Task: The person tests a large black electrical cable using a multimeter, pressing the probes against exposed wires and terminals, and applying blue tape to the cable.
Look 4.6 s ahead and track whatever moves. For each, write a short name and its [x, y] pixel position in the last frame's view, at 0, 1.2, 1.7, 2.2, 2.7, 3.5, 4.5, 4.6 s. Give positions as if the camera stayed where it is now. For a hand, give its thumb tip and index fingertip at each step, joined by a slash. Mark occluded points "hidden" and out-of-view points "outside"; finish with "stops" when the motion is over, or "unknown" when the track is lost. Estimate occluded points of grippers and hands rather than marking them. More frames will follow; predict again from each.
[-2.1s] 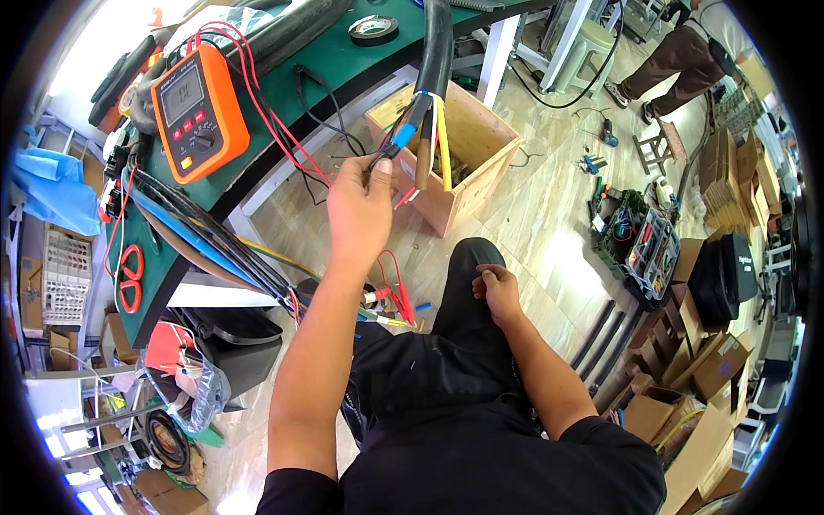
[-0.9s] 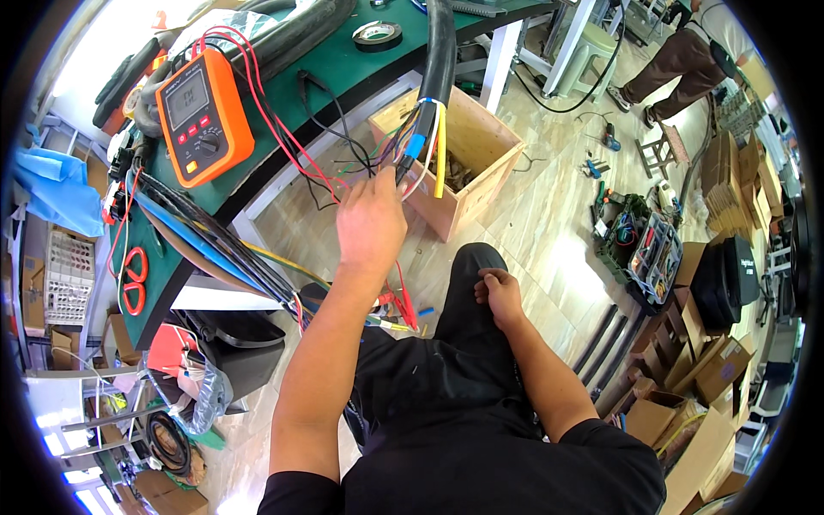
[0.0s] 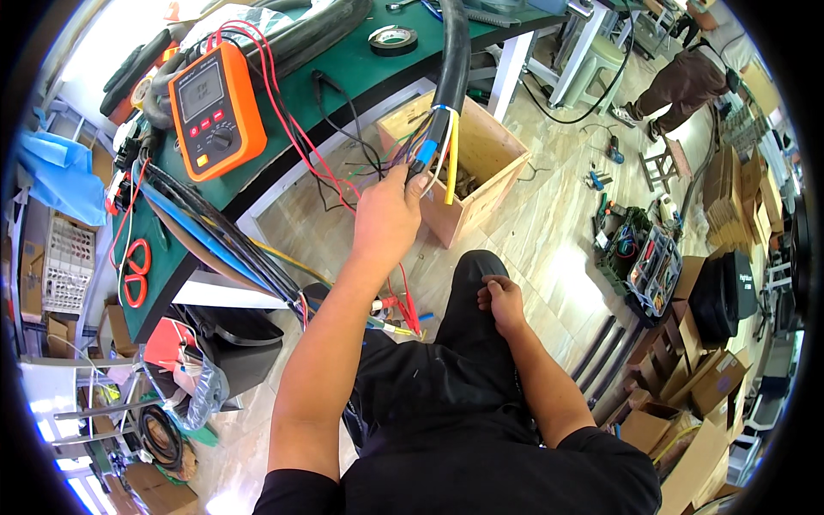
left hand: [422, 178]/[407, 172] [414, 192]/[399, 174] [405, 193]/[390, 183] [407, 191]/[391, 180] [416, 189]/[402, 180] [408, 215]/[401, 205] [404, 202]/[392, 182] [405, 201]/[392, 180]

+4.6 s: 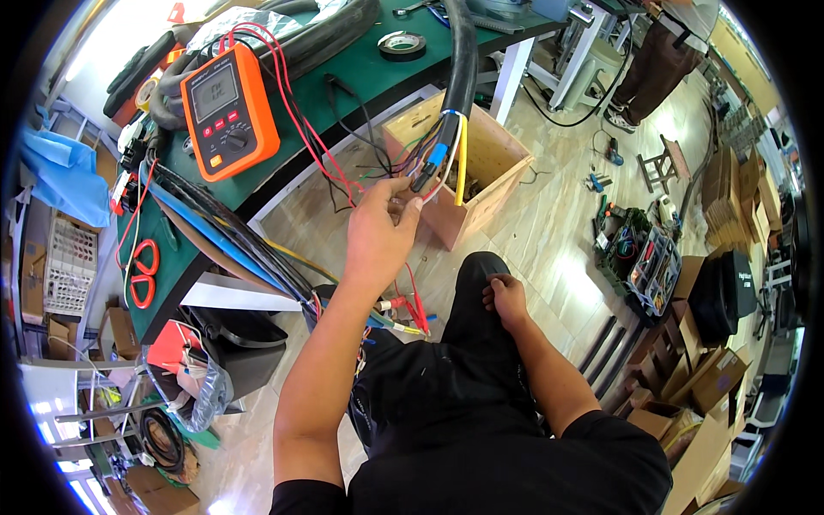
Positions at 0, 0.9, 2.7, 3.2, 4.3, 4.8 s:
left hand: [416, 203]/[403, 182] [431, 186]/[414, 179] [430, 190]/[416, 186] [429, 189]/[415, 187] [435, 190]/[419, 181] [435, 188]/[420, 180]

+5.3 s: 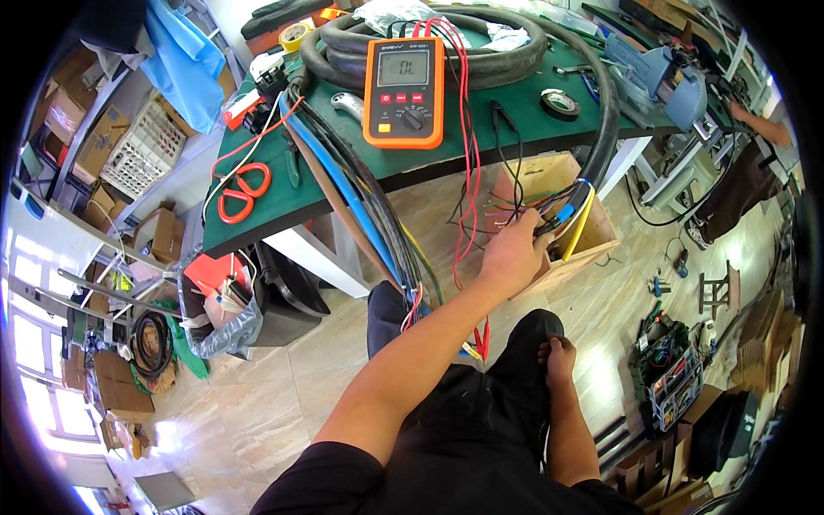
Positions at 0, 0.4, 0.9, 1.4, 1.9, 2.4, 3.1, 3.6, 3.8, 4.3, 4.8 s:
thick black cable with blue-taped end: [565, 212] [564, 211] [549, 211] [545, 211] [542, 210] [541, 210] [543, 209] [545, 209] [544, 210] [547, 212] [561, 215]

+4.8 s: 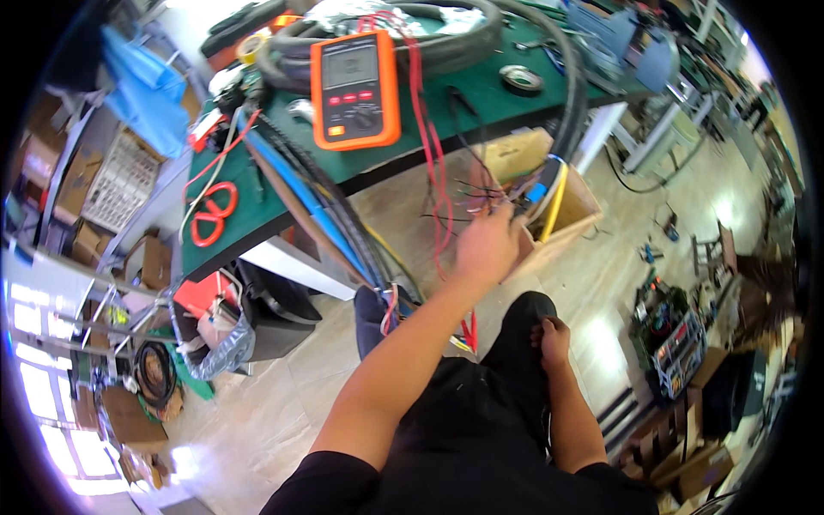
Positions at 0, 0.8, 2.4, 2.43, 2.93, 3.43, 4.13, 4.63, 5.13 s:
left hand: [519, 220]/[507, 210] [514, 223]/[500, 220] [236, 156]/[214, 149] [236, 157]/[214, 149] [234, 159]/[216, 149] [234, 160]/[216, 150] [233, 160]/[216, 151] [231, 165]/[214, 157] [240, 166]/[224, 156]

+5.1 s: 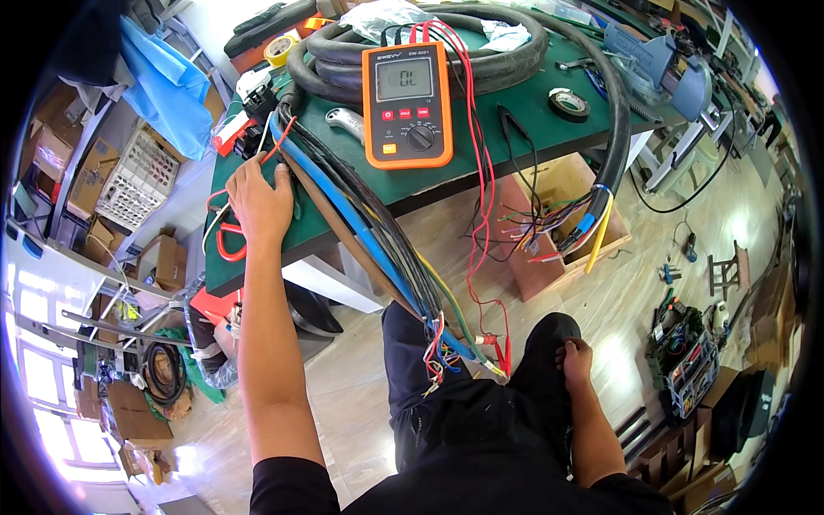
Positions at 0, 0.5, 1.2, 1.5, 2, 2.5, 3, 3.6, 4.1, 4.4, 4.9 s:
left hand: [280, 169]/[262, 156] [274, 165]/[254, 153] [540, 238]/[536, 225] [568, 241]/[557, 221] [574, 217]/[571, 236] [557, 236]/[555, 241] [556, 247]/[547, 230] [558, 250]/[546, 233] [565, 262]/[556, 251] [570, 267]/[562, 257] [576, 258]/[566, 249]
right hand: [569, 343]/[563, 341] [567, 342]/[560, 341] [566, 345]/[559, 340] [574, 351]/[566, 346] [572, 348]/[563, 343] [572, 347]/[563, 342] [571, 347]/[562, 343] [573, 347]/[564, 343] [579, 344]/[571, 342] [616, 296]/[613, 284] [605, 250]/[606, 220]

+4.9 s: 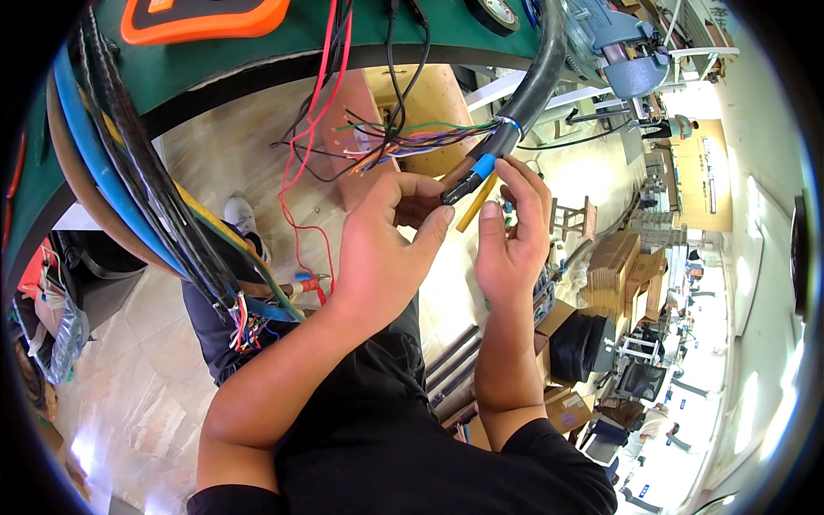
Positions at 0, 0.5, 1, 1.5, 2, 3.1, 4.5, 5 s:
thick black cable with blue-taped end: [484, 166] [485, 168] [486, 168] [487, 167] [487, 168] [505, 181] [518, 189] [511, 189]
left hand: [449, 212]/[433, 193] [449, 217]/[435, 209] [452, 206]/[441, 213] [452, 209]/[440, 210] [447, 212]/[434, 209] [472, 232]/[468, 213] [451, 233]/[441, 199] [446, 205]/[436, 175]
right hand: [490, 205]/[502, 167] [488, 209]/[500, 169] [481, 215]/[501, 170] [477, 216]/[499, 169] [475, 218]/[498, 171] [502, 210]/[507, 192] [437, 274]/[434, 264] [411, 304]/[406, 298]

